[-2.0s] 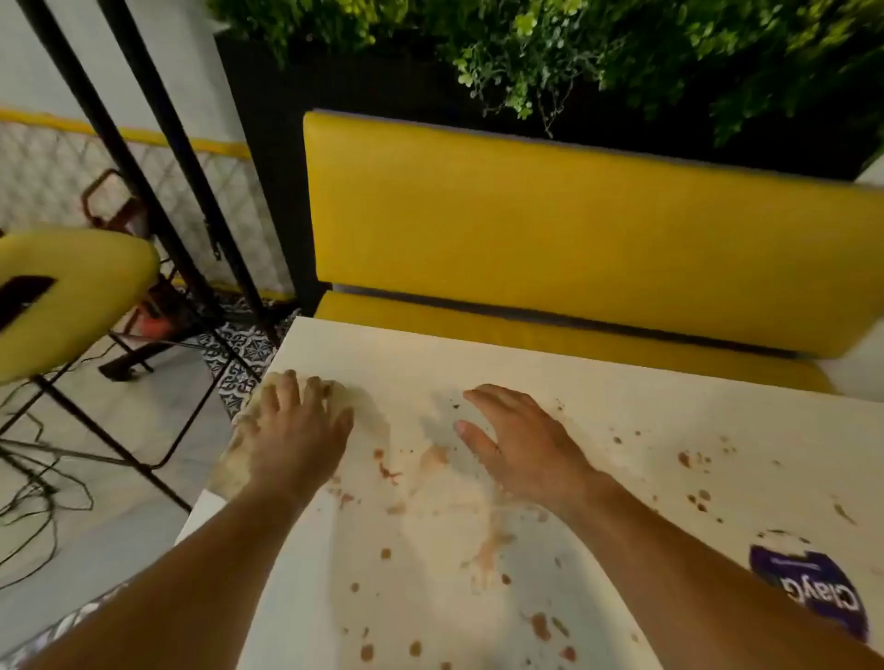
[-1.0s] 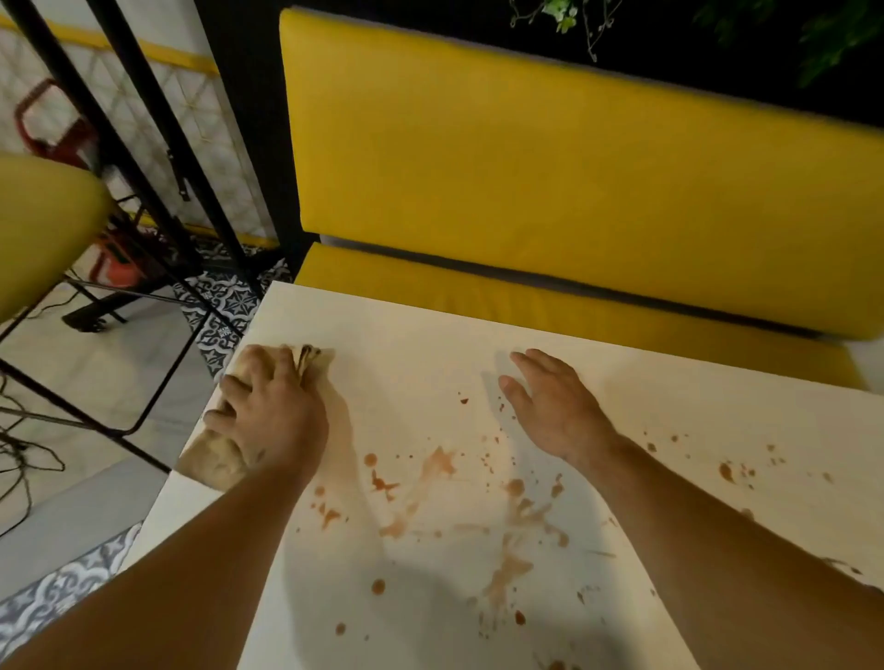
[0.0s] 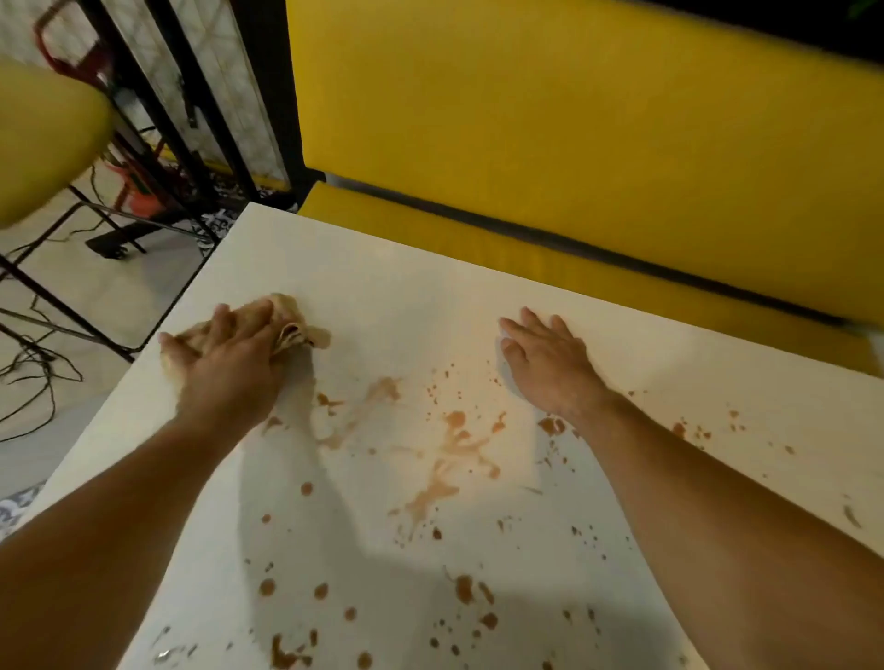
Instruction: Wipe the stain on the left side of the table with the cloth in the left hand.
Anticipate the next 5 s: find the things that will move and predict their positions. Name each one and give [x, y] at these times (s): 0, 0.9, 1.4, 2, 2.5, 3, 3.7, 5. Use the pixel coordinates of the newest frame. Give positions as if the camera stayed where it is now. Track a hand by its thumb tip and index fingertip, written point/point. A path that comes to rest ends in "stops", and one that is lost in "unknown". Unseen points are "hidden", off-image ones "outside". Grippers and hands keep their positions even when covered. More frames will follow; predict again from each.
beige cleaning cloth: [238, 341] [295, 372] [364, 399] [315, 399] [386, 392] [514, 353] [320, 397] [398, 438]
left hand: [289, 348]/[285, 310] [350, 399]/[354, 355] [412, 373]/[396, 337] [366, 419]/[360, 371] [449, 345]/[415, 328] [563, 387]/[570, 349] [390, 367]/[369, 341] [460, 473]/[454, 410]
right hand: [509, 335]/[502, 314] [523, 347]/[514, 324] [558, 357]/[548, 334] [534, 356]/[522, 333] [609, 358]/[594, 332] [628, 355]/[615, 331] [528, 363]/[525, 331] [517, 383]/[503, 355]

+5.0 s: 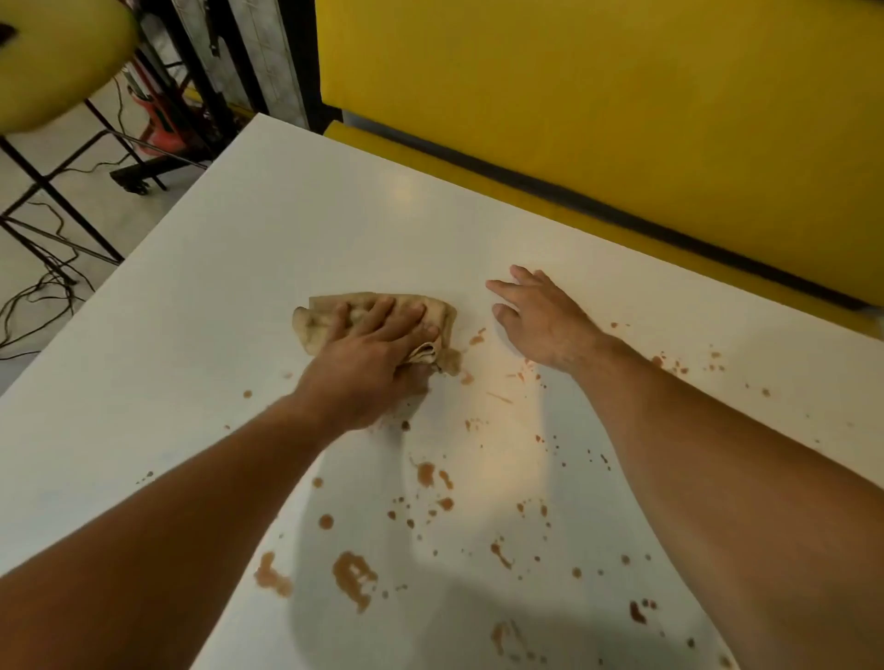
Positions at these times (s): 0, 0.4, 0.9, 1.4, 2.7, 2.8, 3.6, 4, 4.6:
beige cleaning cloth: [376, 332] [212, 343] [416, 353] [251, 354] [237, 404] [306, 396] [202, 413] [282, 428] [71, 526]
left hand: [430, 364]/[434, 317] [290, 326]/[266, 306] [478, 382]/[482, 339] [330, 354]/[305, 322] [308, 383]/[286, 342] [382, 382]/[361, 339] [288, 396]/[267, 362] [336, 450]/[338, 396] [188, 471]/[154, 442]
right hand: [499, 300]/[490, 276] [488, 304]/[489, 275] [489, 305]/[490, 275] [467, 314]/[466, 282] [456, 331]/[441, 306] [458, 329]/[441, 306] [410, 386]/[388, 357] [421, 403]/[393, 376] [415, 395]/[391, 364]

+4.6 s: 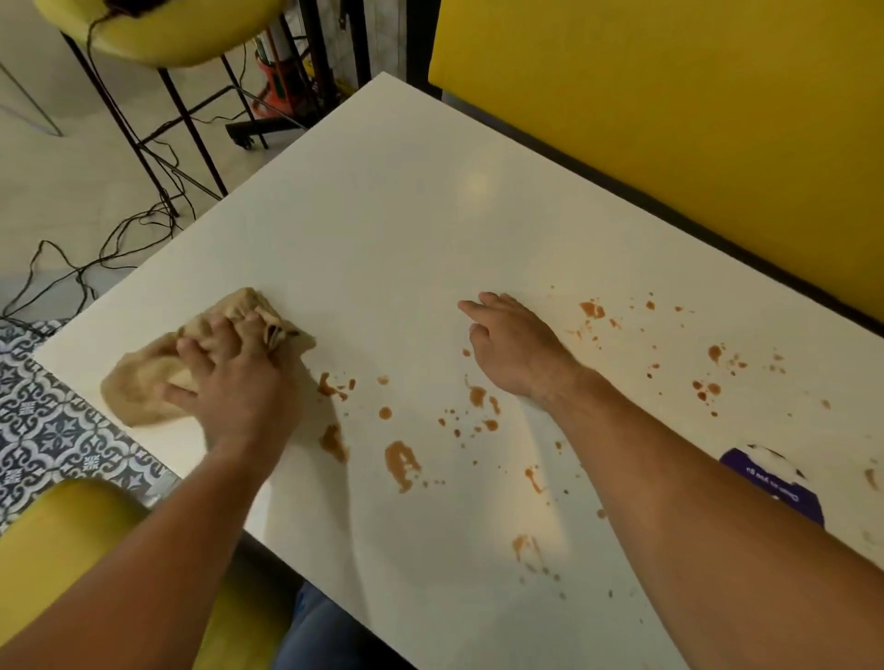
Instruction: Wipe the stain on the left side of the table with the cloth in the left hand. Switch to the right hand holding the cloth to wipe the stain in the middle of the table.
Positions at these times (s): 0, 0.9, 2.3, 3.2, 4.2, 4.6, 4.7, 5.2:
beige cleaning cloth: [193, 359] [150, 345] [345, 400] [312, 435] [416, 360] [534, 264] [573, 219] [658, 280]
left hand: [285, 341]/[259, 316] [223, 343]/[199, 322] [422, 407]/[398, 368] [401, 457]/[373, 414] [420, 362]/[428, 350] [541, 260]/[534, 249] [577, 218]/[564, 205] [718, 317]/[717, 287]
right hand: [483, 323]/[464, 296] [475, 321]/[457, 299] [489, 336]/[468, 318] [462, 366]/[442, 344] [501, 367]/[487, 335] [661, 305]/[644, 279] [692, 304]/[676, 278] [812, 326]/[802, 306]

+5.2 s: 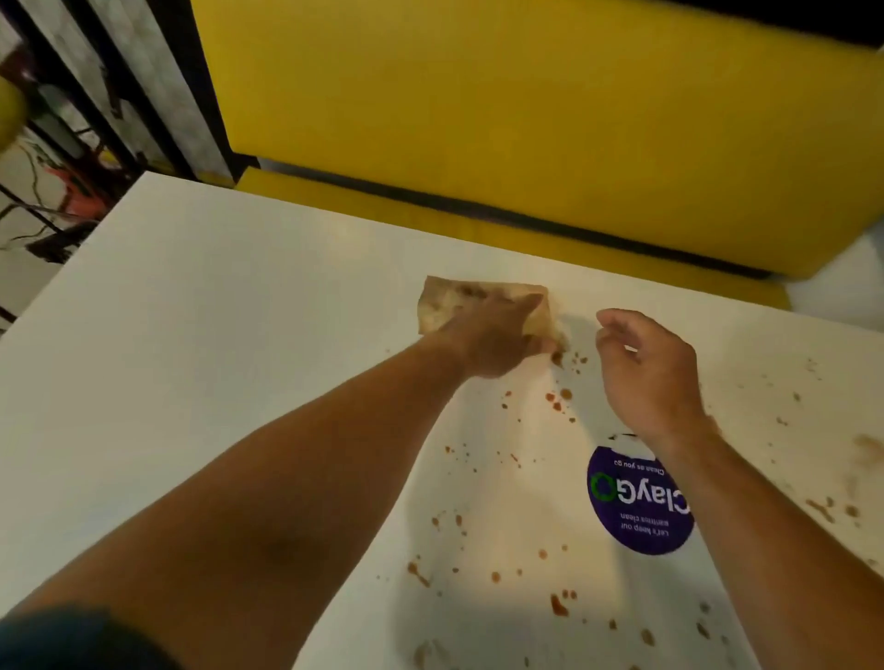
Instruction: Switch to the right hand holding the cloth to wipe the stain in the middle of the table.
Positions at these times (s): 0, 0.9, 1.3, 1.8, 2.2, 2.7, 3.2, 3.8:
beige cleaning cloth: [481, 311] [501, 304] [460, 315] [442, 342] [582, 333] [412, 357] [614, 376] [439, 399]
left hand: [539, 333]/[534, 300] [350, 309]/[349, 309] [338, 310]/[344, 309] [353, 332]/[357, 328] [353, 331]/[359, 323] [340, 333]/[355, 318] [362, 345]/[359, 342] [354, 339]/[359, 329]
right hand: [605, 326]/[595, 306] [458, 295]/[476, 273] [408, 325]/[412, 292] [432, 373]/[411, 345] [539, 333]/[550, 309] [373, 391]/[363, 354] [572, 377]/[580, 352] [408, 443]/[392, 398]

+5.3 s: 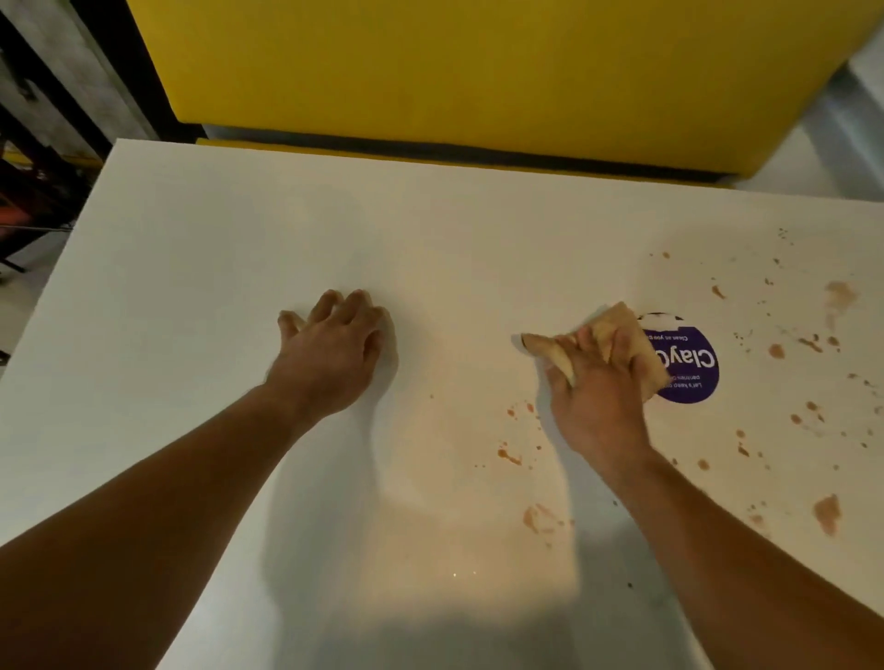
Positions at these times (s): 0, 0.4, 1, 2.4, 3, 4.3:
beige cleaning cloth: [604, 354] [421, 368] [631, 363] [575, 439] [633, 452] [643, 513]
left hand: [375, 333]/[379, 324] [339, 335]/[345, 312] [408, 369]/[402, 355] [440, 427]/[432, 399] [480, 433]/[474, 409] [504, 425]/[496, 388]
right hand: [547, 358]/[550, 337] [372, 411]/[367, 364] [592, 391]/[580, 348] [525, 472]/[515, 413] [627, 509]/[585, 451] [626, 568]/[593, 523]

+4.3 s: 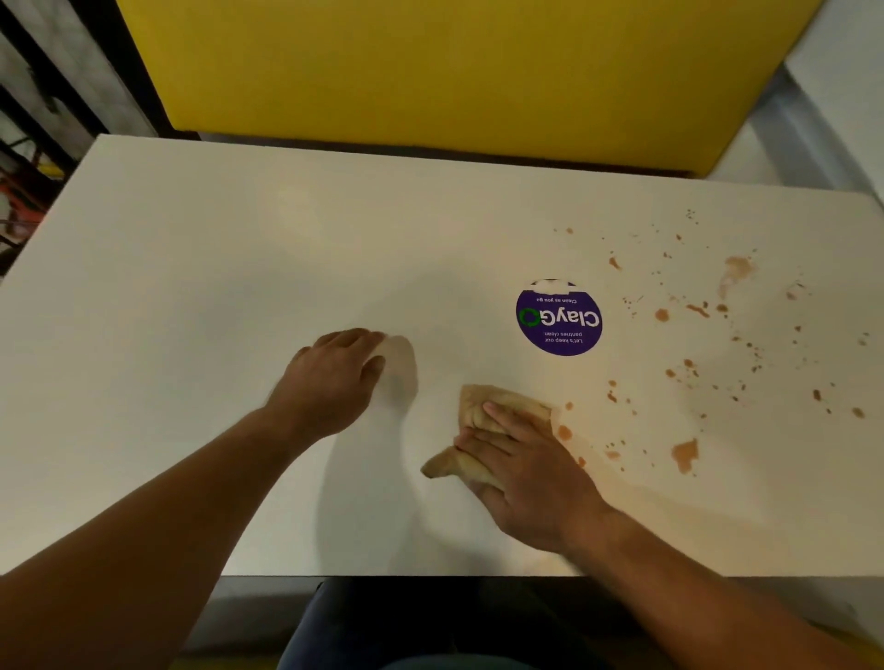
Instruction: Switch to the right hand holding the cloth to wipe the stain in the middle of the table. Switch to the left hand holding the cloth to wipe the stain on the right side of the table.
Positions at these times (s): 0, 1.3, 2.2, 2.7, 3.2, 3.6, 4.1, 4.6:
beige cleaning cloth: [493, 435] [426, 237] [425, 267] [495, 227] [588, 206] [576, 216] [690, 209] [572, 205]
left hand: [376, 357]/[380, 331] [454, 253]/[432, 271] [467, 267]/[437, 245] [528, 222]/[507, 209] [617, 199]/[595, 190] [611, 189]/[585, 191] [723, 220]/[717, 211] [588, 204]/[574, 202]
right hand: [466, 477]/[455, 446] [505, 273]/[503, 265] [550, 256]/[544, 250] [676, 236]/[662, 230] [748, 219]/[744, 207] [751, 206]/[747, 197] [762, 221]/[755, 206] [744, 219]/[738, 207]

